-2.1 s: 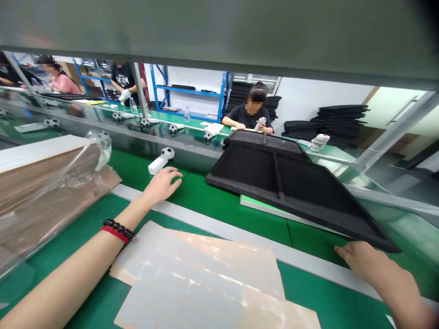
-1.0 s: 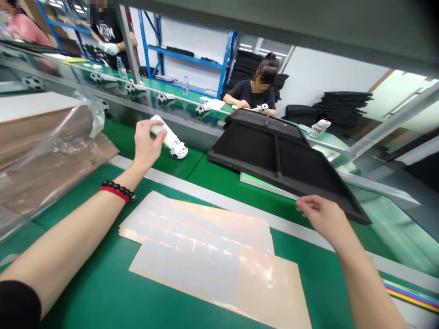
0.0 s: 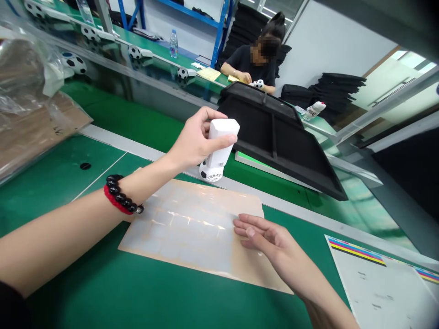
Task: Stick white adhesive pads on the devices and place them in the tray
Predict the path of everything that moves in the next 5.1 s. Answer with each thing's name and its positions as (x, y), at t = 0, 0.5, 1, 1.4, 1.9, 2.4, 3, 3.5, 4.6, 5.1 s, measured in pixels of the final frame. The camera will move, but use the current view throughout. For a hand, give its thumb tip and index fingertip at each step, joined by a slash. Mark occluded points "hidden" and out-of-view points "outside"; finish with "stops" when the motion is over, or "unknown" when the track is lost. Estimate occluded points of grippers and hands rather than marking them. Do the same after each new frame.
white soccer-ball handheld fan: (218, 149) (222, 152) (225, 153) (232, 161) (252, 211) (251, 213) (247, 214) (245, 212) (280, 128) (280, 128)
white soccer-ball handheld fan: (71, 66) (71, 66) (71, 66) (71, 66) (71, 66) (71, 66) (71, 66) (71, 66) (138, 99) (159, 107)
small white adhesive pad: hidden hidden hidden (227, 251) (284, 227) (285, 226) (284, 227) (276, 220) hidden hidden
left hand: (237, 141)/(224, 121) (243, 157)/(241, 130) (241, 165)/(245, 131) (252, 183)/(247, 160) (281, 216)/(281, 203) (283, 218)/(282, 204) (282, 217)/(282, 206) (283, 221)/(296, 201) (145, 109)/(133, 108) (161, 129)/(156, 123)
right hand: (244, 224)/(234, 216) (232, 236)/(227, 225) (231, 239)/(228, 225) (256, 262)/(239, 245) (292, 219)/(295, 237) (293, 220)/(292, 236) (288, 220)/(292, 239) (319, 214)/(303, 198) (263, 209)/(255, 208) (234, 245)/(226, 243)

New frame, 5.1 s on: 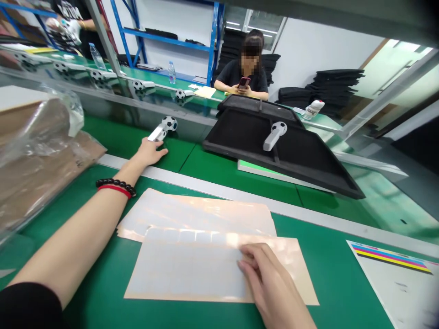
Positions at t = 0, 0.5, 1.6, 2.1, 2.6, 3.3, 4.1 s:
white soccer-ball handheld fan: (162, 131) (162, 136) (246, 201) (245, 202) (242, 199) (263, 171) (254, 131)
small white adhesive pad: hidden (229, 282) (273, 208) (273, 209) (266, 203) hidden hidden
left hand: (166, 150)/(161, 145) (152, 104)/(133, 89) (278, 204)/(280, 192) (280, 206)/(280, 194) (288, 214)/(294, 182) (242, 170)/(242, 159) (229, 153)/(225, 155)
right hand: (245, 259)/(237, 258) (240, 294)/(234, 276) (269, 206)/(282, 215) (271, 204)/(284, 214) unknown

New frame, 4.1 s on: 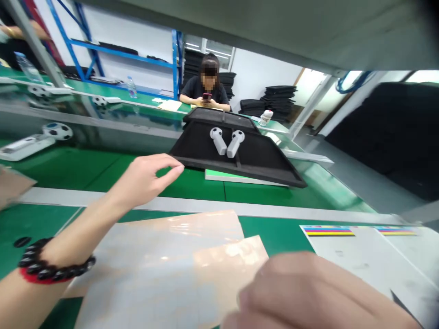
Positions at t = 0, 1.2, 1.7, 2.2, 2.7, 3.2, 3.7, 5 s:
white soccer-ball handheld fan: (38, 142) (38, 142) (38, 142) (50, 156) (67, 155) (107, 158) hidden (189, 209)
sheet of white adhesive pads: (178, 288) (178, 288) (178, 288) (178, 288) (192, 299) (184, 302) stops
small white adhesive pad: hidden hidden hidden hidden hidden (176, 303) (186, 217) (204, 220)
left hand: (185, 170)/(183, 171) (156, 160)/(159, 163) (91, 159)/(71, 152) (92, 162)/(71, 153) (100, 164)/(79, 154) (128, 170)/(119, 158) (121, 139)/(116, 130) (213, 208)/(216, 205)

